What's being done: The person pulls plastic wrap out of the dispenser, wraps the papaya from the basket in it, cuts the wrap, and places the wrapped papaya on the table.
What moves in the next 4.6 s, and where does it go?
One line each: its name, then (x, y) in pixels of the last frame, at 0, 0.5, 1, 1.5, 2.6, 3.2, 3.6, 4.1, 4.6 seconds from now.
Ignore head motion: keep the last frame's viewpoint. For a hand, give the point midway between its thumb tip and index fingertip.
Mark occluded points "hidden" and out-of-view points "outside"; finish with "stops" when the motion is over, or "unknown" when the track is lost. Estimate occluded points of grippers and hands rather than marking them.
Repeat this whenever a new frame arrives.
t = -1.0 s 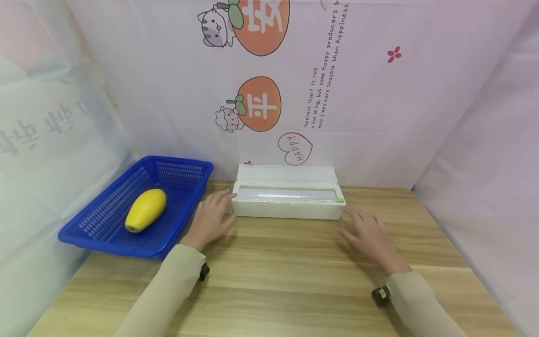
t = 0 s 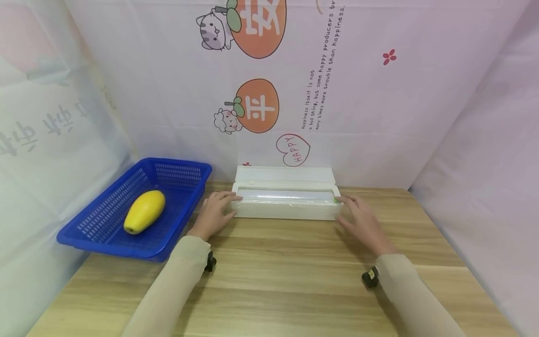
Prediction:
left hand: (245, 205) (246, 204) (248, 202) (251, 198) (249, 191) (248, 186) (248, 183) (247, 179) (246, 176)
right hand: (340, 207) (339, 202) (335, 202) (333, 205) (336, 194) (337, 190) (338, 188) (341, 185) (342, 182)

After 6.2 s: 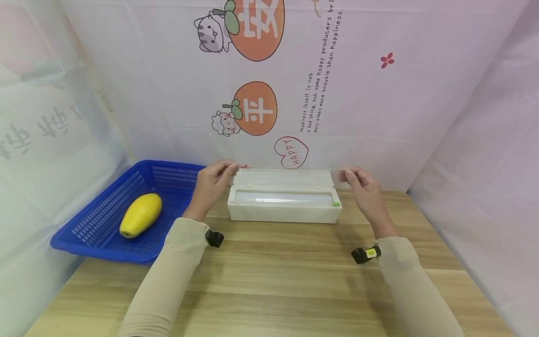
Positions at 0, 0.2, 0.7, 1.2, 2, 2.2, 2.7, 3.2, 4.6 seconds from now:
clear plastic wrap sheet: (286, 183) (286, 182) (287, 180) (288, 177) (288, 171) (289, 169) (290, 164) (290, 161) (292, 157)
left hand: (242, 167) (242, 166) (240, 162) (239, 157) (237, 146) (237, 143) (237, 135) (236, 127) (236, 123)
right hand: (349, 173) (351, 171) (354, 169) (356, 164) (361, 153) (362, 150) (366, 144) (370, 135) (379, 132)

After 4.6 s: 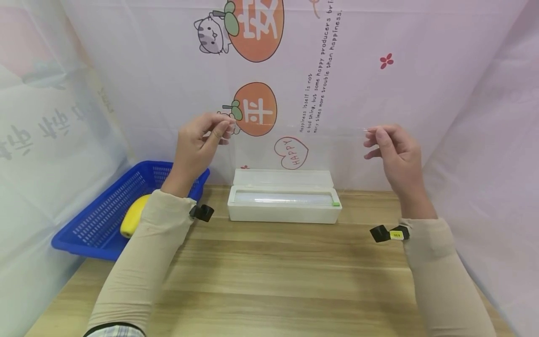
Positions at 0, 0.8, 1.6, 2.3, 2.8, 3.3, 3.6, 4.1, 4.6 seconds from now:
clear plastic wrap sheet: (291, 157) (294, 171) (295, 198) (293, 221) (291, 233) (289, 247) (288, 252) (288, 258) (288, 262)
left hand: (236, 124) (236, 154) (243, 188) (244, 213) (243, 236) (241, 272) (241, 283) (243, 292) (242, 291)
right hand: (377, 133) (383, 159) (372, 186) (361, 212) (361, 238) (357, 270) (353, 284) (347, 287) (342, 279)

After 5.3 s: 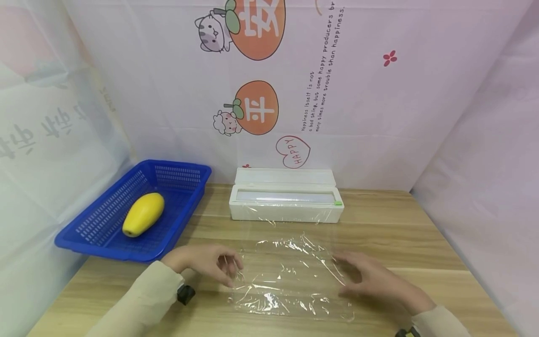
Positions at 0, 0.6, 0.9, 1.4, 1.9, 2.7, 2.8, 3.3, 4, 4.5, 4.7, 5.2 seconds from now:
yellow papaya: (143, 214) (143, 214) (143, 214) (143, 214) (143, 214) (143, 214) (144, 215) (146, 214) (145, 206) (145, 194) (148, 191) (166, 191)
left hand: (240, 279) (228, 244) (214, 219) (189, 186) (169, 179) (147, 196) (147, 199) (150, 204) (154, 195) (155, 182) (158, 180) (177, 180)

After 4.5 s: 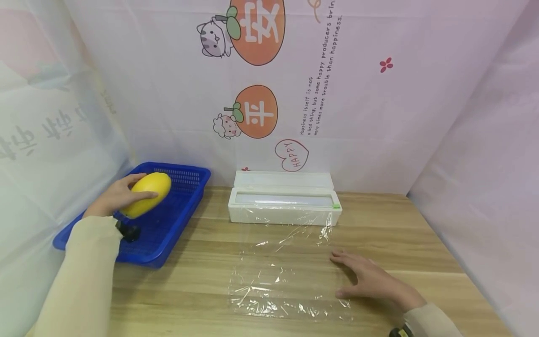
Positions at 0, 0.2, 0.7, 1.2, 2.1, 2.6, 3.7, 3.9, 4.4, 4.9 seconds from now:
yellow papaya: (148, 194) (151, 191) (169, 191) (197, 197) (262, 238) (283, 262) (295, 273) stops
left hand: (155, 183) (159, 181) (177, 182) (207, 190) (273, 236) (296, 260) (307, 271) stops

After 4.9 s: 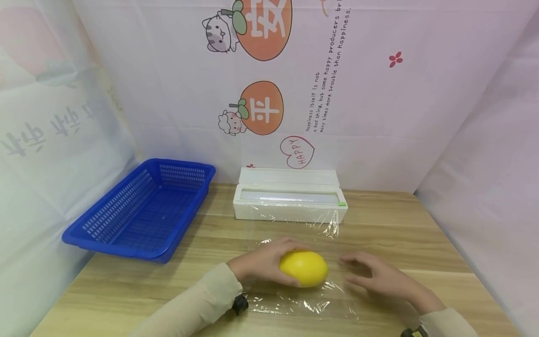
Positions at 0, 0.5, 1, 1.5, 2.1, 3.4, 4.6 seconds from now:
yellow papaya: (299, 269) (297, 269) (297, 269) (297, 269) (297, 269) (296, 265) (296, 249)
clear plastic wrap sheet: (294, 264) (294, 264) (294, 264) (294, 263) (295, 260) (296, 246) (295, 237)
left hand: (311, 266) (283, 257) (258, 299) (251, 307) (254, 296) (266, 261) (274, 237)
right hand: (349, 269) (346, 292) (351, 314) (353, 314) (355, 302) (340, 269) (331, 249)

